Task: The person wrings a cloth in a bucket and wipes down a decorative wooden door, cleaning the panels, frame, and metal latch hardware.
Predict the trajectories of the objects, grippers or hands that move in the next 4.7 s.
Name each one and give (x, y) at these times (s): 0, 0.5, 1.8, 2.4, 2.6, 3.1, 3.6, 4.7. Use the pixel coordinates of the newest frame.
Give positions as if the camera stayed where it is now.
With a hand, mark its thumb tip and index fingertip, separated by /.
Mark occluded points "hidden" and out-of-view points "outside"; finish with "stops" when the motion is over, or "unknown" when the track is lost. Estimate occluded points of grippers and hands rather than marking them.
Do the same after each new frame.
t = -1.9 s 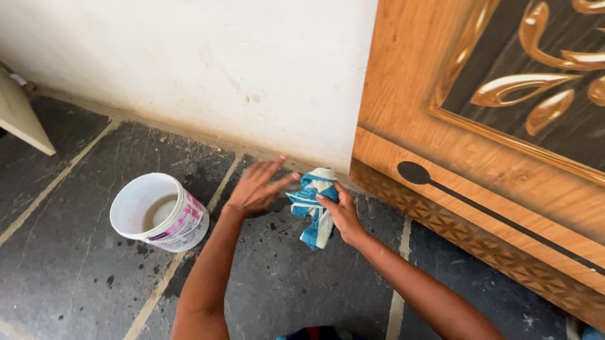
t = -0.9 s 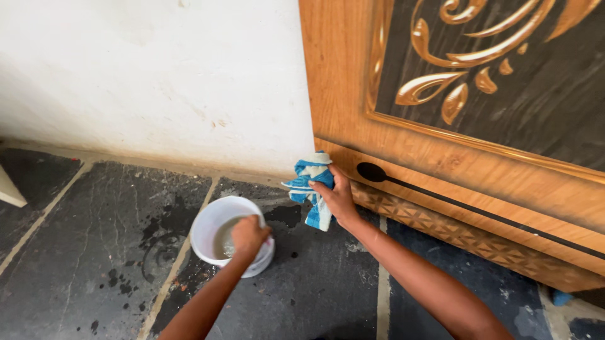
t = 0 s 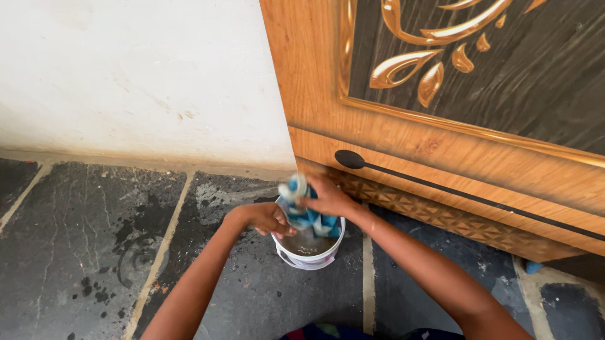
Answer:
blue and white striped cloth: (306, 208) (307, 218) (306, 205) (302, 228) (315, 240) (301, 195) (302, 184) (299, 197)
left hand: (294, 235)/(284, 236) (311, 253)/(309, 245) (300, 223)/(294, 212) (323, 258)/(320, 246) (309, 257)/(307, 245) (307, 180)/(309, 173) (293, 147)/(294, 158) (275, 164)/(299, 164)
right hand: (291, 202)/(290, 184) (321, 237)/(316, 229) (308, 163)/(307, 163) (298, 209)/(304, 201) (304, 214)/(308, 202) (308, 173)/(291, 169) (312, 202)/(300, 192) (301, 201)/(283, 202)

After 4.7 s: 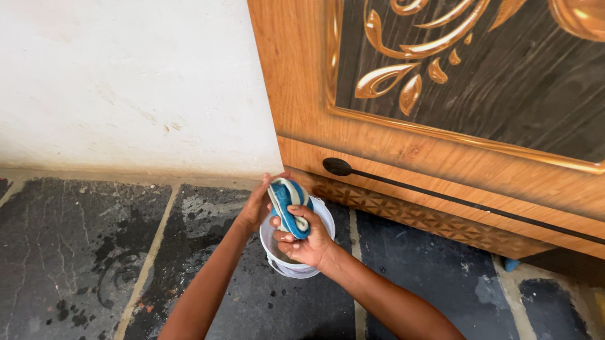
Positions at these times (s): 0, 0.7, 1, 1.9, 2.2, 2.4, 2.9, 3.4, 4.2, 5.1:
blue and white striped cloth: (290, 205) (293, 230) (293, 236) (279, 200) (294, 192) (298, 193) (292, 224) (295, 228) (282, 191) (289, 202)
left hand: (266, 174)/(289, 173) (299, 200)/(290, 196) (295, 209)/(289, 213) (243, 133)/(302, 141) (238, 155)/(309, 149) (286, 155)/(310, 171) (304, 198)/(302, 203) (302, 197)/(298, 204) (241, 143)/(316, 136) (294, 185)/(294, 192)
right hand: (293, 208)/(275, 210) (279, 237)/(285, 242) (286, 247)/(297, 242) (281, 207)/(261, 216) (310, 186)/(279, 201) (309, 191)/(284, 194) (279, 232)/(281, 228) (285, 226)/(294, 220) (284, 203)/(271, 212) (280, 214)/(280, 213)

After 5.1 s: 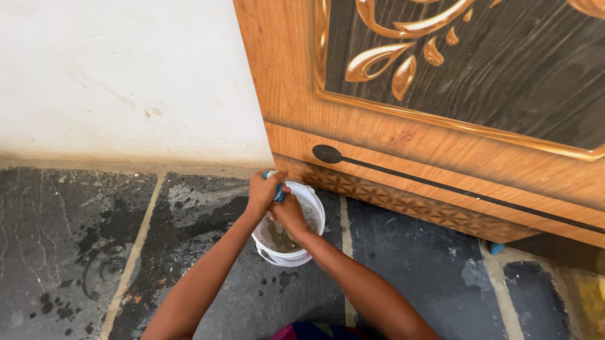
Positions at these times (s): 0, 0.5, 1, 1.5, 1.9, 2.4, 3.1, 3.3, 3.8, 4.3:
blue and white striped cloth: (278, 192) (283, 203) (286, 188) (291, 205) (282, 203) (292, 188) (305, 178) (293, 158) (356, 170) (422, 136)
white plastic bucket with pink label: (288, 227) (288, 227) (288, 227) (288, 227) (288, 227) (215, 226) (209, 218) stops
left hand: (283, 174)/(283, 182) (282, 184)/(284, 191) (271, 168)/(277, 166) (295, 185)/(298, 179) (277, 191)/(276, 187) (181, 204)/(169, 207) (265, 142)/(269, 145) (247, 118)/(250, 128) (355, 183)/(338, 163) (382, 163)/(386, 155)
right hand: (269, 204)/(269, 203) (274, 214)/(283, 209) (278, 207)/(299, 186) (309, 195)/(310, 189) (301, 193)/(303, 184) (309, 182)/(310, 170) (328, 179)/(334, 152) (333, 185)/(333, 155) (369, 132)/(394, 112) (403, 126)/(457, 116)

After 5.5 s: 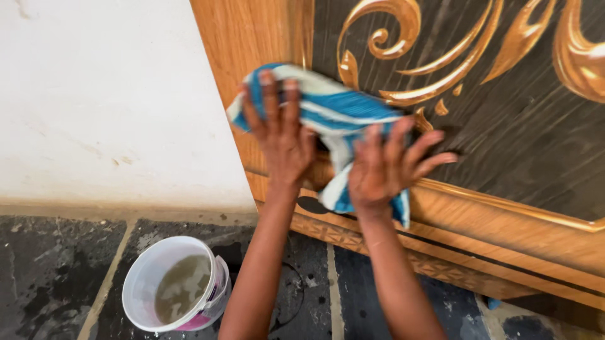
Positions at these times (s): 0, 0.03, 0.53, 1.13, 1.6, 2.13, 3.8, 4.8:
blue and white striped cloth: (326, 123) (317, 123) (281, 199) (392, 175) (470, 159) (495, 242) outside (536, 308)
left hand: (315, 125)/(302, 85) (304, 122)/(287, 83) (277, 199)/(248, 177) (386, 202)/(376, 155) (462, 172)/(438, 125) (495, 264)/(499, 229) outside (501, 294)/(559, 321)
right hand: (361, 138)/(373, 124) (348, 138)/(352, 125) (300, 219)/(289, 208) (400, 208)/(437, 180) (476, 174)/(523, 142) (505, 253)/(517, 229) outside (509, 310)/(548, 311)

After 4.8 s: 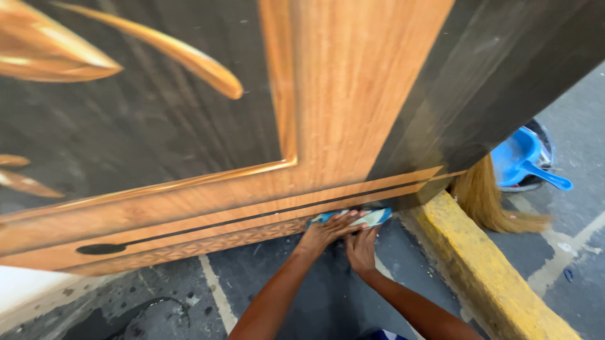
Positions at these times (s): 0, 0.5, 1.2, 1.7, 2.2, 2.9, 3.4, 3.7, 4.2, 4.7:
blue and white striped cloth: (361, 218) (296, 220) (149, 139) outside (41, 171) outside outside outside outside (118, 107)
left hand: (335, 221)/(369, 224) (285, 237)/(299, 225) (149, 184)/(121, 151) outside (48, 209)/outside (115, 189)/(51, 114) outside outside outside (181, 200)/(120, 153)
right hand: (348, 230)/(374, 213) (284, 238)/(319, 209) (108, 164)/(131, 118) outside (68, 178)/(52, 156) outside outside outside outside (120, 138)/(61, 58)

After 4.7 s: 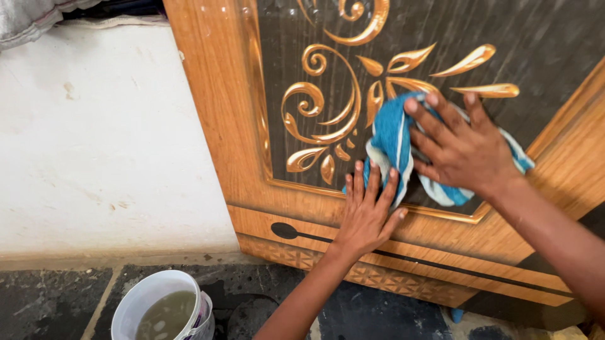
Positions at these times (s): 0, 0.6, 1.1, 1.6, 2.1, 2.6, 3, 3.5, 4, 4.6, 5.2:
blue and white striped cloth: (411, 146) (393, 97) (235, 77) (221, 110) (297, 80) (429, 35) (453, 107) (397, 149) (367, 65) outside outside
left hand: (402, 209)/(391, 169) (371, 156)/(361, 118) (271, 131)/(244, 109) (260, 148)/(242, 141) (329, 164)/(282, 123) (406, 77)/(371, 29) (439, 172)/(426, 124) (384, 202)/(380, 166) (354, 142)/(336, 91) outside outside
right hand: (407, 161)/(408, 119) (390, 116)/(417, 65) (195, 59)/outside (201, 96)/(185, 45) (295, 80)/(300, 15) (446, 42)/outside (447, 114)/(535, 80) (394, 159)/(455, 133) (359, 83)/(410, 42) outside outside

